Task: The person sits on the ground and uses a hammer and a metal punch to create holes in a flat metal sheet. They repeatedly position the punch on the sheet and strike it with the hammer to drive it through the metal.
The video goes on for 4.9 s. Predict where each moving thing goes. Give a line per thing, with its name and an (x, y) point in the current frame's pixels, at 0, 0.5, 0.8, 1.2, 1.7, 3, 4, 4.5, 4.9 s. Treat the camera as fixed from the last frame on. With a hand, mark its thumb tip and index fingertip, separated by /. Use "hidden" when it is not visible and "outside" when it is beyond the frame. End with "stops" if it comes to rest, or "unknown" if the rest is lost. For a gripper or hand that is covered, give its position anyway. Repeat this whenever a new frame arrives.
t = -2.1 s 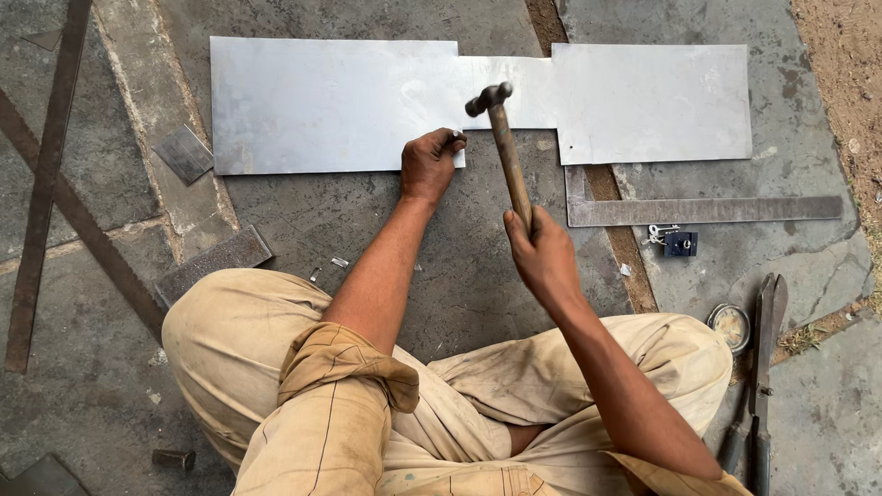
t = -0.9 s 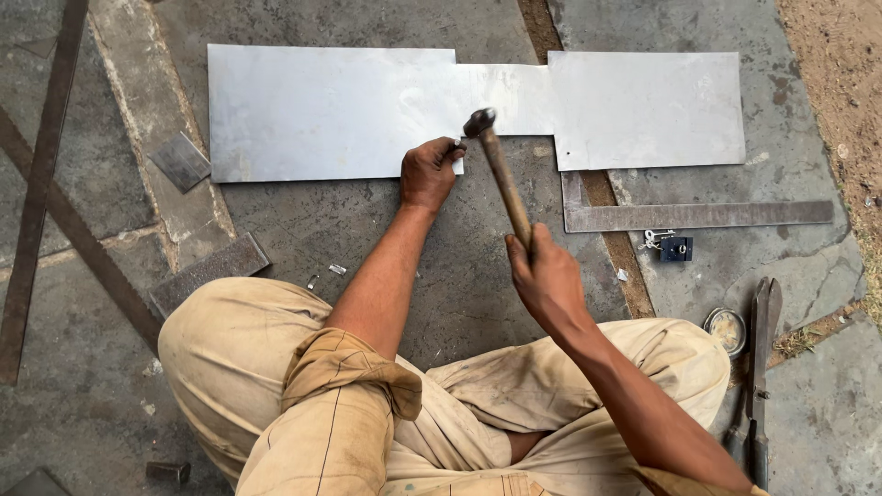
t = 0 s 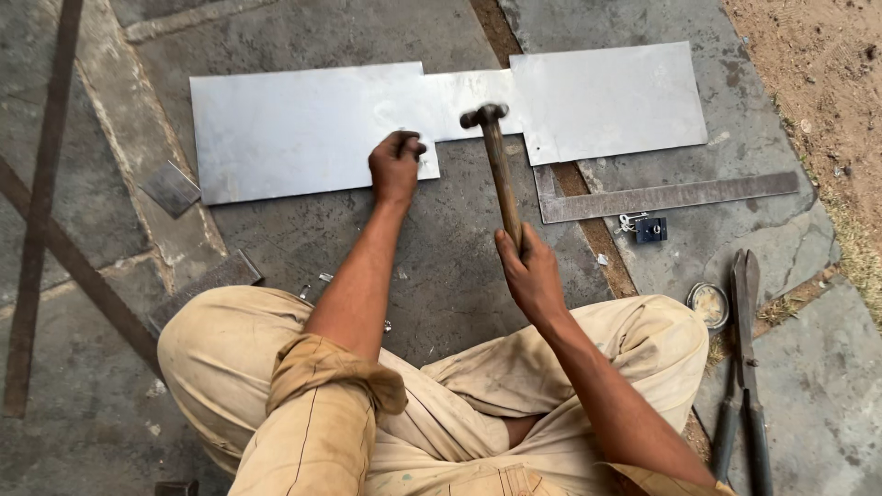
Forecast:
ball-peen hammer with wooden handle: (502, 182) (508, 226) (518, 224) (516, 226) (495, 221) (496, 211) (468, 193) (465, 186) (472, 208)
thin nail-like metal punch: (416, 142) (361, 175) (351, 162) (354, 174) (387, 116) (417, 145) (423, 148) stops
left hand: (414, 140)/(421, 136) (371, 161)/(381, 182) (363, 147)/(373, 168) (366, 165)/(370, 181) (396, 117)/(403, 115) (421, 146)/(422, 148) (431, 152)/(426, 154) (431, 149)/(429, 148) (436, 149)/(433, 132)
right hand: (500, 236)/(508, 256) (504, 250)/(503, 270) (511, 248)/(507, 266) (509, 248)/(506, 269) (494, 256)/(504, 271) (494, 261)/(497, 279) (477, 242)/(488, 256) (473, 235)/(490, 249) (476, 251)/(484, 266)

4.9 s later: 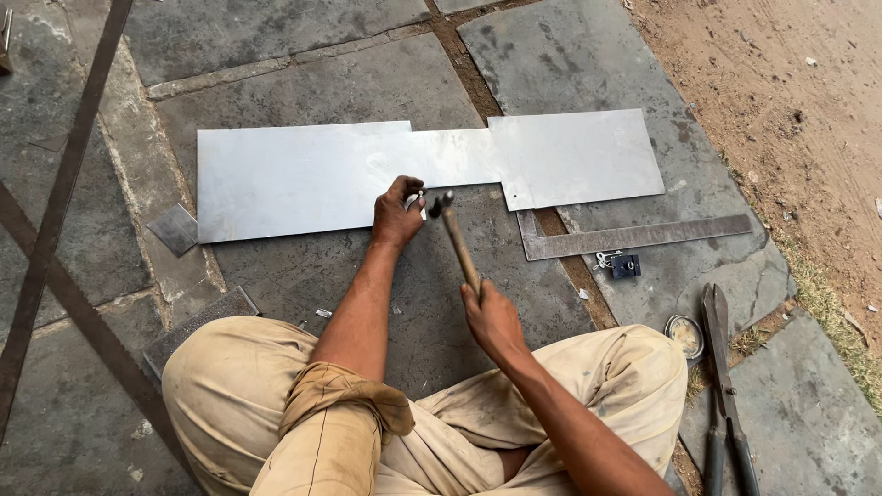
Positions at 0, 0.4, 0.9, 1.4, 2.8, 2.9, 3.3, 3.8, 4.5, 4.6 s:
ball-peen hammer with wooden handle: (460, 248) (458, 258) (460, 267) (467, 260) (448, 242) (456, 234) (458, 226) (477, 268) (494, 257) (491, 249)
long notched metal sheet: (441, 160) (441, 160) (441, 160) (443, 161) (446, 160) (446, 159) (446, 157) (444, 159) (360, 156) (361, 158)
left hand: (427, 194)/(424, 180) (410, 187)/(409, 192) (410, 188)/(409, 190) (363, 212)/(354, 234) (390, 218)/(383, 231) (391, 218)/(382, 229) (391, 217)/(382, 231) (376, 203)/(373, 232) (352, 178)/(355, 172) (397, 191)/(404, 183)
right hand: (466, 289)/(474, 303) (456, 299)/(470, 310) (448, 305)/(463, 312) (455, 290)/(457, 310) (457, 276)/(472, 279) (464, 278)/(479, 290) (463, 267)/(479, 279) (478, 297)/(491, 311) stops

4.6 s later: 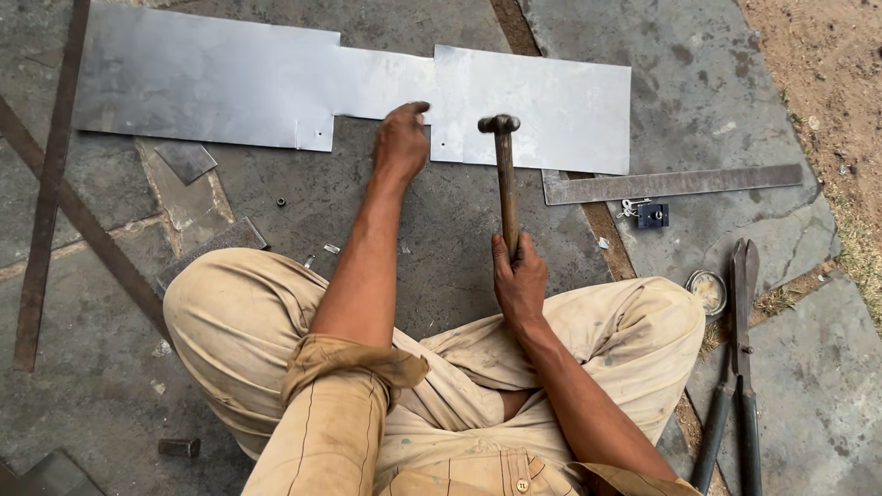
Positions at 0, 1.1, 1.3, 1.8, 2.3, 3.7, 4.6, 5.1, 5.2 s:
ball-peen hammer with wooden handle: (506, 189) (478, 226) (469, 272) (488, 296) stops
small metal nut: (280, 203) (280, 203) (280, 203) (352, 195) (423, 187) hidden hidden hidden hidden
left hand: (411, 123)/(419, 115) (415, 122)/(425, 112) (360, 135)/(349, 123) (270, 183)/(261, 186) (420, 199)/(411, 191) (465, 241)/(451, 223) (467, 247)/(456, 234) stops
right hand: (497, 237)/(508, 254) (479, 259)/(489, 277) (476, 286)/(483, 307) (527, 207)/(514, 218) (519, 167)/(499, 182) (467, 208)/(472, 232) (471, 211)/(490, 239) stops

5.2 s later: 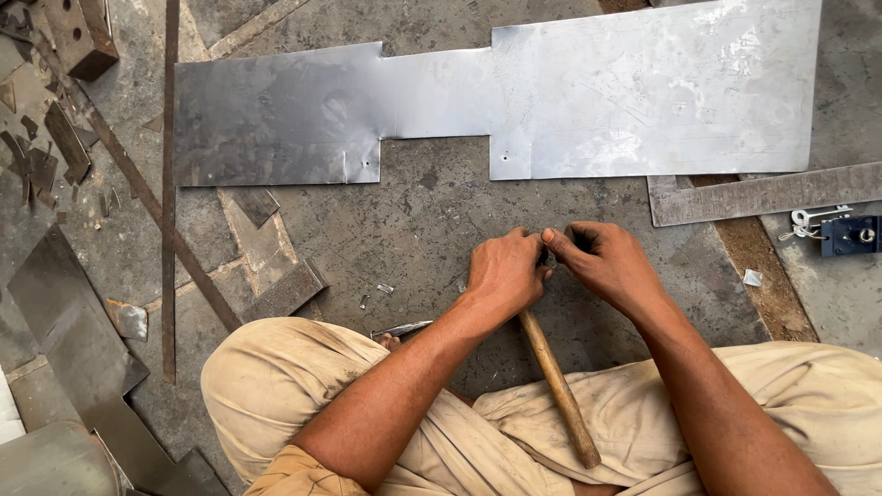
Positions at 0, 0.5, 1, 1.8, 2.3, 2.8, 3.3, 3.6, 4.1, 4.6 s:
ball-peen hammer with wooden handle: (550, 365) (550, 365) (550, 365) (550, 365) (550, 365) (550, 365) (522, 340) (550, 278) (564, 263) (530, 341)
left hand: (547, 274)/(535, 255) (545, 274)/(532, 255) (542, 275)/(525, 257) (538, 279)/(522, 259) (541, 276)/(529, 256) (550, 263)/(543, 241) (503, 166)/(502, 153) (493, 167)/(494, 150) (500, 180)/(504, 170) (568, 173)/(547, 152)
right hand: (546, 236)/(577, 269) (542, 238)/(572, 270) (541, 240)/(566, 268) (540, 239)/(564, 270) (542, 236)/(569, 266) (582, 213)/(598, 233) (545, 323)/(557, 311) (578, 289)/(599, 255) (577, 266)/(583, 275) (494, 316)/(520, 321)

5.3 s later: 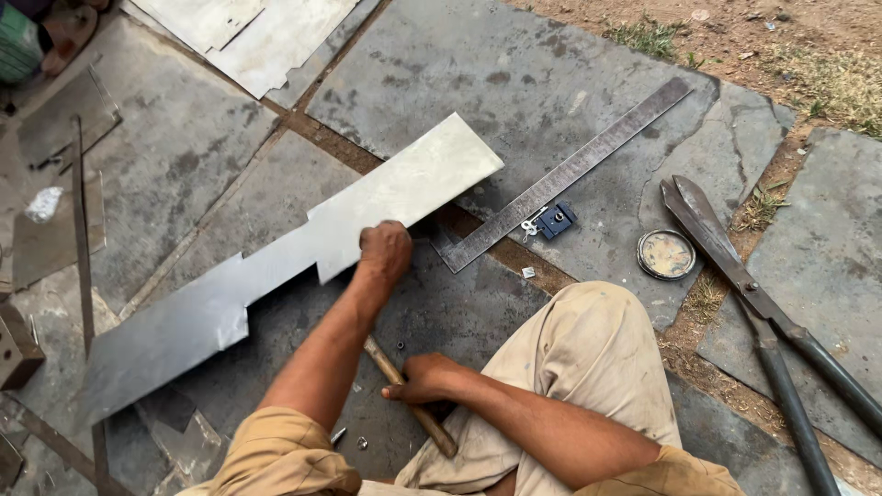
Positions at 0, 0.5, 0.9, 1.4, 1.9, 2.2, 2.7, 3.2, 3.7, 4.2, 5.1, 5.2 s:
ball-peen hammer with wooden handle: (398, 380) (399, 382) (391, 410) stops
long notched metal sheet: (278, 262) (226, 258) (280, 275) (289, 283) (288, 285) (288, 285) (287, 279) (297, 282) (297, 285) (297, 286) (294, 289) (291, 289)
thin nail-like metal punch: hidden (345, 192) (343, 241) (340, 303) (345, 308) (347, 310) (350, 313) (360, 304) (358, 305) (362, 306) (331, 291) (332, 284)
left hand: (398, 240)/(391, 240) (307, 197)/(303, 192) (358, 241)/(350, 225) (350, 318)/(351, 303) (392, 345)/(385, 343) (414, 349)/(400, 345) (364, 314)/(361, 318) (373, 307)/(366, 308) (373, 312)/(359, 314) (376, 311)/(363, 315) (339, 289)/(350, 289) (339, 285)/(343, 281)
right hand: (382, 395)/(413, 390) (383, 385)/(412, 385) (429, 253)/(404, 273) (467, 231)/(451, 245) (471, 236)/(474, 249) (469, 237)/(475, 250) (466, 227)/(474, 238) (476, 240)/(484, 252) (482, 258)/(486, 260) (484, 255)/(486, 259) (481, 251)/(474, 267) (478, 255)/(473, 270)

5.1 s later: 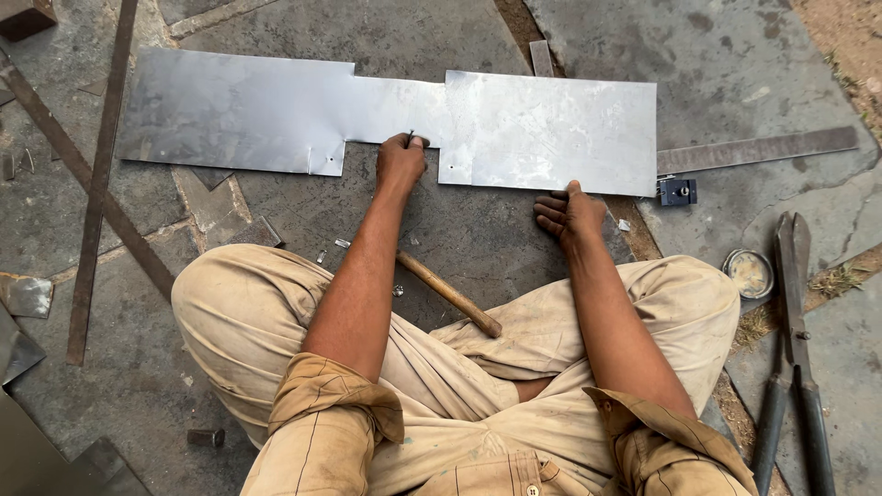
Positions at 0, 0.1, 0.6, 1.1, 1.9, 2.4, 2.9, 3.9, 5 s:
ball-peen hammer with wooden handle: (437, 284) (437, 284) (427, 276) (431, 277) (620, 241) (532, 266) (529, 270) (527, 272) (470, 340)
thin nail-like metal punch: (409, 138) (417, 130) (453, 163) (451, 155) (384, 93) (402, 119) (444, 151) (447, 157) hidden
left hand: (421, 140)/(427, 147) (425, 136)/(427, 134) (457, 152)/(458, 147) (451, 152)/(454, 149) (378, 77)/(391, 84) (400, 105)/(407, 107) (445, 143)/(443, 138) (457, 158)/(450, 152) (425, 151)/(423, 163)
right hand: (575, 183)/(554, 194) (573, 184)/(553, 196) (427, 309)/(447, 289) (431, 304)/(443, 296) (569, 209)/(545, 228) (487, 232)/(486, 233) (481, 235)/(478, 229) (480, 236)/(481, 229) (462, 289)/(478, 295)

